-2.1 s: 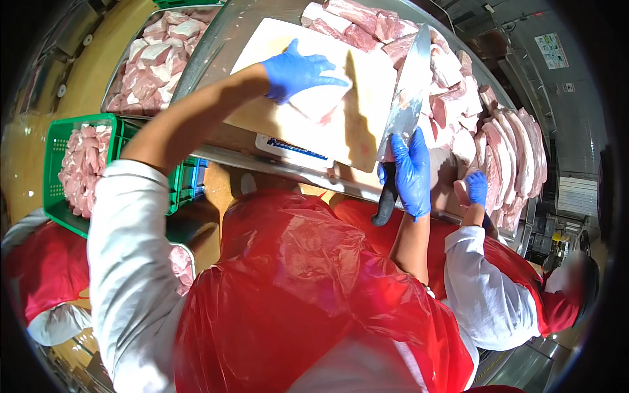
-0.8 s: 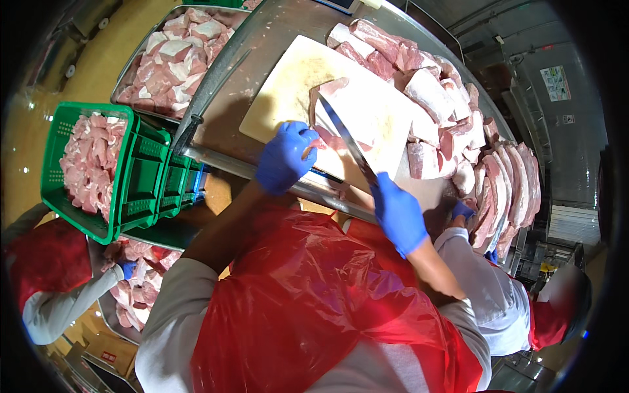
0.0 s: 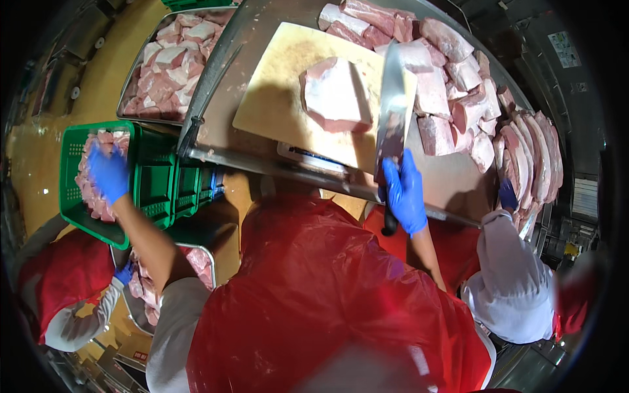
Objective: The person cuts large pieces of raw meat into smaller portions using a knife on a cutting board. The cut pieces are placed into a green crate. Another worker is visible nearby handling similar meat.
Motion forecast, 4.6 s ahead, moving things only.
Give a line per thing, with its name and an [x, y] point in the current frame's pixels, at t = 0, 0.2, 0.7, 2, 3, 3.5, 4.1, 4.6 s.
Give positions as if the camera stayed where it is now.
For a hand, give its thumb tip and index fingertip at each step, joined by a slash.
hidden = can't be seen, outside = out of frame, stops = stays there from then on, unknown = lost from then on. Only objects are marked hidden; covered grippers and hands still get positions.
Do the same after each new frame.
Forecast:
large black-handled knife: [392, 128] [415, 109] [410, 124] [347, 94] [363, 173] [317, 103] [414, 139] [432, 138]
fat-capped pork block: [336, 94] [336, 94] [350, 96] [339, 98] [343, 96] stops
pork trimming: hidden hidden hidden hidden [306, 112] [293, 112] [104, 160] hidden
left hand: [112, 144]/[101, 135] [321, 107]/[330, 84] [334, 112]/[333, 72] [330, 137]/[324, 117] [299, 124]/[294, 121] [275, 124]/[275, 123] [103, 165]/[93, 163] [313, 86]/[310, 64]
right hand: [385, 164]/[389, 161] [404, 127]/[403, 120] [398, 159]/[404, 158] [354, 134]/[359, 125] [382, 220]/[386, 207] [331, 139]/[335, 130] [399, 170]/[405, 167] [415, 166]/[419, 164]

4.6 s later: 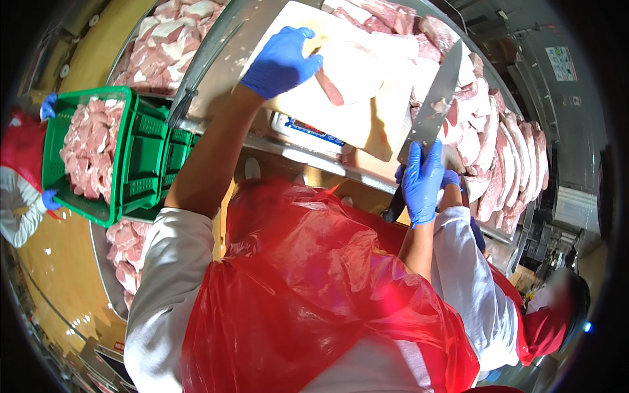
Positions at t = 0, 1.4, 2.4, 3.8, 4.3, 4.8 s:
large black-handled knife: [430, 118] [419, 110] [387, 139] [433, 86] [414, 128] [329, 73]
fat-capped pork block: [349, 71] [346, 61] [349, 69] [336, 67] [323, 72] [320, 80]
left hand: [318, 58]/[317, 37] [324, 68]/[340, 32] [284, 99]/[283, 90] [371, 86]/[367, 50] [296, 85]/[304, 56] [299, 100]/[297, 87]
right hand: [414, 143]/[417, 143] [405, 137]/[408, 136] [409, 165]/[413, 160] [422, 113]/[419, 116] [407, 152]/[404, 152] [339, 113]/[344, 102]

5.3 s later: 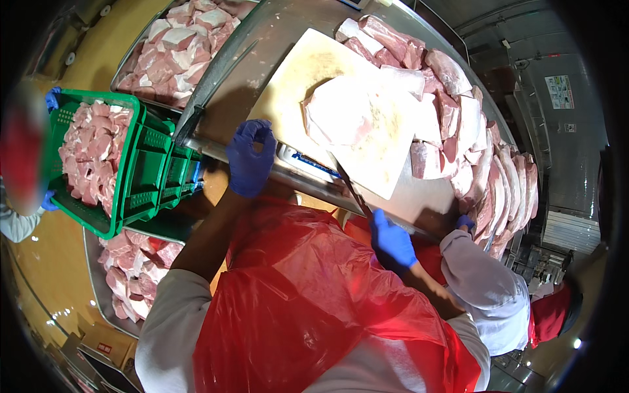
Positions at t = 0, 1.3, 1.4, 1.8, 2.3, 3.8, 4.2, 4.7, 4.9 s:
large black-handled knife: [353, 192] [347, 125] [409, 132] [398, 143] [431, 99] [365, 190] [377, 122] [347, 153] [383, 171]
fat-capped pork block: [338, 112] [338, 112] [338, 112] [338, 112] [338, 112] [338, 112] [346, 107] [355, 113] [355, 113]
pork trimming: hidden [201, 104] [92, 114] hidden hidden hidden hidden hidden hidden
pork trimming: hidden hidden hidden hidden hidden hidden hidden [327, 122] [285, 106]
left hand: [271, 135]/[267, 127] [178, 102]/[177, 102] [88, 128]/[86, 128] [254, 78]/[258, 61] [314, 119]/[313, 113] [260, 114]/[265, 102] [353, 134]/[351, 125] [329, 130]/[327, 127] [271, 112]/[268, 111]
right hand: [372, 224]/[376, 217] [350, 168]/[358, 155] [393, 163]/[398, 153] [389, 147]/[390, 135] [422, 101]/[419, 96] [379, 216]/[385, 211] [372, 158]/[377, 156] [362, 188]/[364, 176] [394, 209]/[399, 202]

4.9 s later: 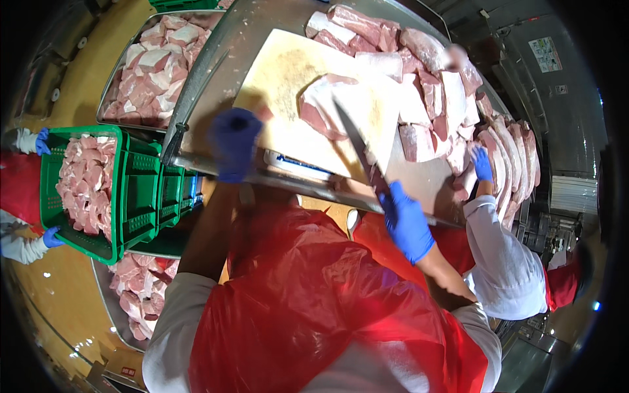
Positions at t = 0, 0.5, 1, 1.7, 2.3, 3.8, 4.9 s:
large black-handled knife: [368, 162] [419, 130] [371, 70] [423, 147] [398, 220] [416, 165] [350, 183]
long fat-capped pork block: hidden hidden hidden hidden [422, 88] [321, 119] [317, 114]
left hand: [247, 120]/[243, 119] [104, 143]/[101, 133] [310, 108]/[310, 90] [251, 68]/[252, 55] [426, 95]/[422, 72] [260, 134]/[257, 127] [286, 132]/[275, 124]
right hand: [385, 199]/[389, 192] [416, 131]/[411, 126] [373, 72]/[364, 74] [409, 176]/[410, 169] [386, 242]/[383, 243] [407, 188]/[405, 186] [365, 228]/[368, 219]

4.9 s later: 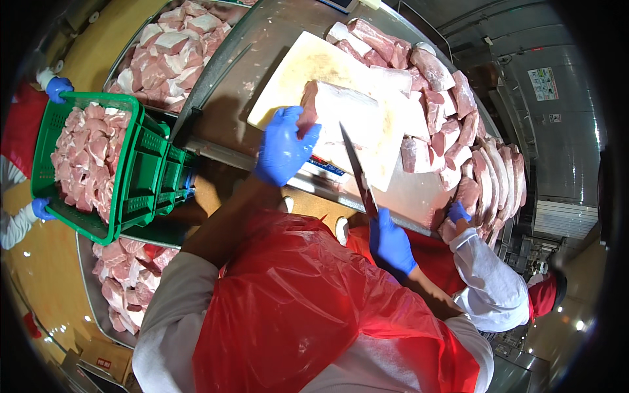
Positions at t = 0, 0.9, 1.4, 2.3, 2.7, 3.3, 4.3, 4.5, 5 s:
large black-handled knife: [362, 182] [354, 188] [386, 130] [340, 93] [326, 120] [339, 101] [319, 132] [352, 172] [330, 94]
long fat-capped pork block: [340, 114] [341, 113] [341, 113] [358, 102] [349, 107] [353, 104] [349, 107] stops
pork trimming: [307, 116] [270, 118] hidden hidden hidden hidden hidden hidden hidden
pork trimming: hidden hidden hidden [316, 113] [313, 120] [320, 115] [274, 111] [157, 116] hidden
left hand: [309, 126]/[299, 118] [263, 123]/[267, 117] [120, 131]/[118, 124] [311, 107]/[317, 95] [302, 106]/[303, 100] [308, 109]/[305, 106] [250, 102]/[249, 95] [127, 122]/[129, 112] [162, 107]/[158, 99]
right hand: [372, 224]/[376, 216] [371, 225]/[376, 217] [372, 149]/[369, 145] [333, 125]/[343, 121] [337, 162]/[343, 153] [344, 141]/[350, 134] [337, 166]/[340, 156] [372, 203]/[373, 197] [346, 131]/[350, 127]

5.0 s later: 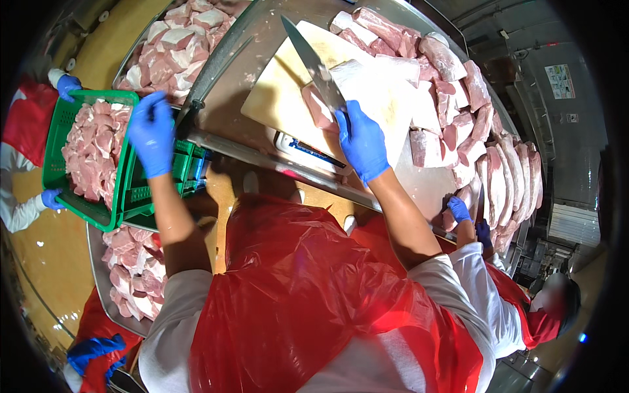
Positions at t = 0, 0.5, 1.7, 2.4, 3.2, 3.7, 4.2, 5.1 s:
large black-handled knife: [324, 84] [381, 148] [418, 117] [370, 134] [403, 62] [397, 65] [364, 46] [354, 47]
long fat-capped pork block: [342, 95] [342, 98] [338, 91] [338, 91] [339, 93] [356, 96] stops
left hand: [158, 103]/[155, 96] [321, 120]/[317, 111] [117, 119]/[100, 111] [285, 46]/[293, 24] [301, 108]/[296, 84] [120, 161]/[113, 158] [119, 171]/[108, 147] [117, 171]/[100, 157]
right hand: [342, 121]/[348, 117] [391, 186]/[397, 184] [408, 139]/[402, 137] [368, 147]/[359, 137] [403, 86]/[398, 101] [390, 92]/[400, 71] [376, 69]/[372, 49] [356, 65]/[358, 45]

